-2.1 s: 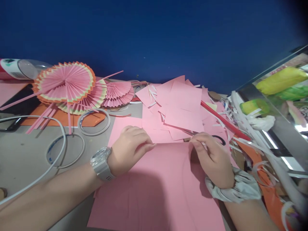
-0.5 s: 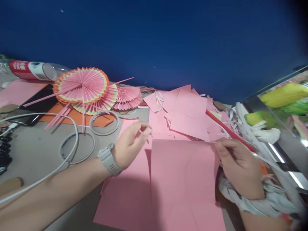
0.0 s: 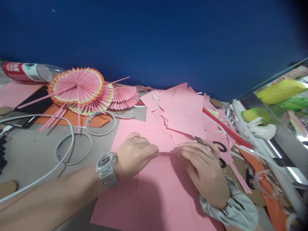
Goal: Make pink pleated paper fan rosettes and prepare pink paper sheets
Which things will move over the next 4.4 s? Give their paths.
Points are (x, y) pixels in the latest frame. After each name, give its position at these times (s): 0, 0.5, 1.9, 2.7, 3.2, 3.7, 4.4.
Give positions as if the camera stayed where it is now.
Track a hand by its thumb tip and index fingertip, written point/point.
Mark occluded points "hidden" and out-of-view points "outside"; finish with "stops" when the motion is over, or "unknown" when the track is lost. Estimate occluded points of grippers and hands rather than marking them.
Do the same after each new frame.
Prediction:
pink paper sheet with pencil arc: (163, 187) (164, 178) (165, 159) (173, 152) (158, 124) (174, 158) (162, 168)
pink paper sheet: (176, 187) (178, 178) (179, 158) (186, 157) (176, 166) (193, 164) (186, 172)
left hand: (157, 152)/(156, 153) (154, 143)/(153, 148) (149, 134)/(148, 139) (144, 135)/(149, 141) (134, 128)/(128, 106) (169, 195)/(185, 198) (160, 150)/(156, 134)
right hand: (189, 155)/(176, 152) (197, 144)/(193, 142) (190, 149)/(184, 146) (200, 146)/(202, 154) (196, 150)/(191, 148) (205, 145)/(188, 132) (182, 154)/(189, 162)

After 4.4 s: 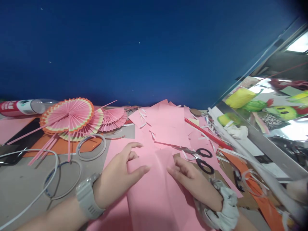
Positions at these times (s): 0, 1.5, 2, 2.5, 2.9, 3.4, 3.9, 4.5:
pink paper sheet with pencil arc: (152, 186) (145, 195) (152, 174) (152, 176) (153, 169) (154, 162) (153, 163) (153, 154)
pink paper sheet: (173, 186) (171, 192) (187, 173) (189, 174) (188, 163) (187, 151) (189, 146) (185, 134)
left hand: (147, 167)/(144, 151) (156, 189)/(150, 182) (136, 148)/(137, 147) (134, 147)/(125, 157) (133, 145)/(131, 148) (132, 144)/(133, 145) (131, 144)/(133, 144) (132, 145)/(134, 142)
right hand: (167, 168)/(177, 175) (170, 164)/(180, 174) (191, 148)/(196, 160) (190, 147)/(198, 160) (194, 146)/(193, 157) (192, 148)/(199, 162) (194, 150)/(195, 162) (191, 148)/(193, 160)

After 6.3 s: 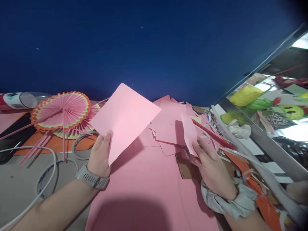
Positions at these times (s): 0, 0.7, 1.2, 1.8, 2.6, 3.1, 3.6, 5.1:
pink paper sheet with pencil arc: (124, 119) (159, 160) (145, 202) (146, 203) (136, 205) (146, 207) stops
pink paper sheet: (190, 133) (196, 143) (186, 136) (160, 179) (165, 191) stops
orange zigzag paper strip: (112, 137) (112, 137) (112, 137) (112, 137) (112, 137) (112, 137) (114, 136) (155, 152)
left hand: (122, 148)/(115, 134) (136, 150)/(139, 155) (150, 179)/(144, 156) (131, 151)/(129, 138) (148, 175)/(155, 167) (153, 203)/(157, 181) (151, 181)/(155, 173) (131, 145)/(131, 161)
right hand: (193, 144)/(189, 136) (183, 152)/(181, 145) (196, 149)/(190, 142) (171, 163)/(169, 150) (168, 168)/(172, 143) (132, 149)/(125, 143) (128, 134)/(129, 136) (182, 149)/(182, 146)

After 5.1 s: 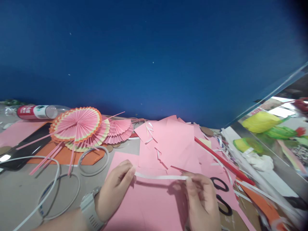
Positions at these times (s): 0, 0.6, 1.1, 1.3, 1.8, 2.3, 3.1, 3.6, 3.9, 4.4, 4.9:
orange zigzag paper strip: (160, 178) (156, 188) (154, 198) (152, 202) (151, 202) (154, 203) (153, 210) (154, 212) stops
white tape backing strip: (160, 177) hidden hidden hidden (152, 201) (154, 202) (153, 209) (154, 212) stops
left hand: (135, 166)/(134, 184) (152, 207)/(147, 214) (150, 200)/(149, 203) (149, 201)/(150, 207) (148, 202)/(149, 212) (148, 207)/(151, 215) (149, 211)/(149, 220) (149, 211)/(146, 223) (147, 214)/(146, 222) stops
right hand: (189, 178)/(190, 174) (151, 211)/(152, 203) (161, 199)/(162, 203) (159, 202)/(159, 203) (158, 203)/(155, 202) (155, 203)/(158, 208) (153, 209)/(157, 215) (155, 212)/(154, 215) (157, 212)/(154, 217) stops

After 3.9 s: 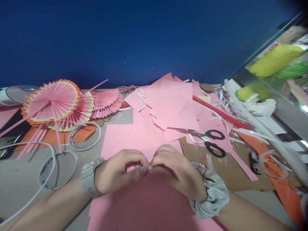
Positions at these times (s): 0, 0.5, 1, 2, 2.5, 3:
left hand: (144, 170)/(144, 177) (142, 172)/(144, 176) (143, 171)/(144, 177) (144, 172)/(145, 179) (149, 172)/(149, 179) (147, 165)/(146, 174)
right hand: (154, 167)/(151, 171) (153, 169)/(152, 172) (154, 168)/(152, 172) (158, 170)/(157, 176) (158, 170)/(155, 175) (159, 164)/(158, 170)

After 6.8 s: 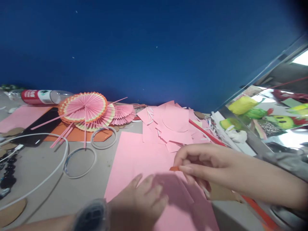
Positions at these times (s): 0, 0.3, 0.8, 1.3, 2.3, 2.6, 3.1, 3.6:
orange zigzag paper strip: (175, 169) (168, 143) (187, 123) (141, 176) (137, 172) stops
left hand: (161, 206)/(165, 196) (161, 218)/(169, 192) (158, 223)/(170, 196) outside/(159, 209) (139, 211)/(141, 189) (140, 210)/(141, 190) (140, 211)/(140, 191) (140, 215)/(142, 191)
right hand: (179, 164)/(180, 174) (173, 139)/(168, 138) (191, 125)/(187, 127) (142, 173)/(144, 175) (138, 168)/(145, 173) stops

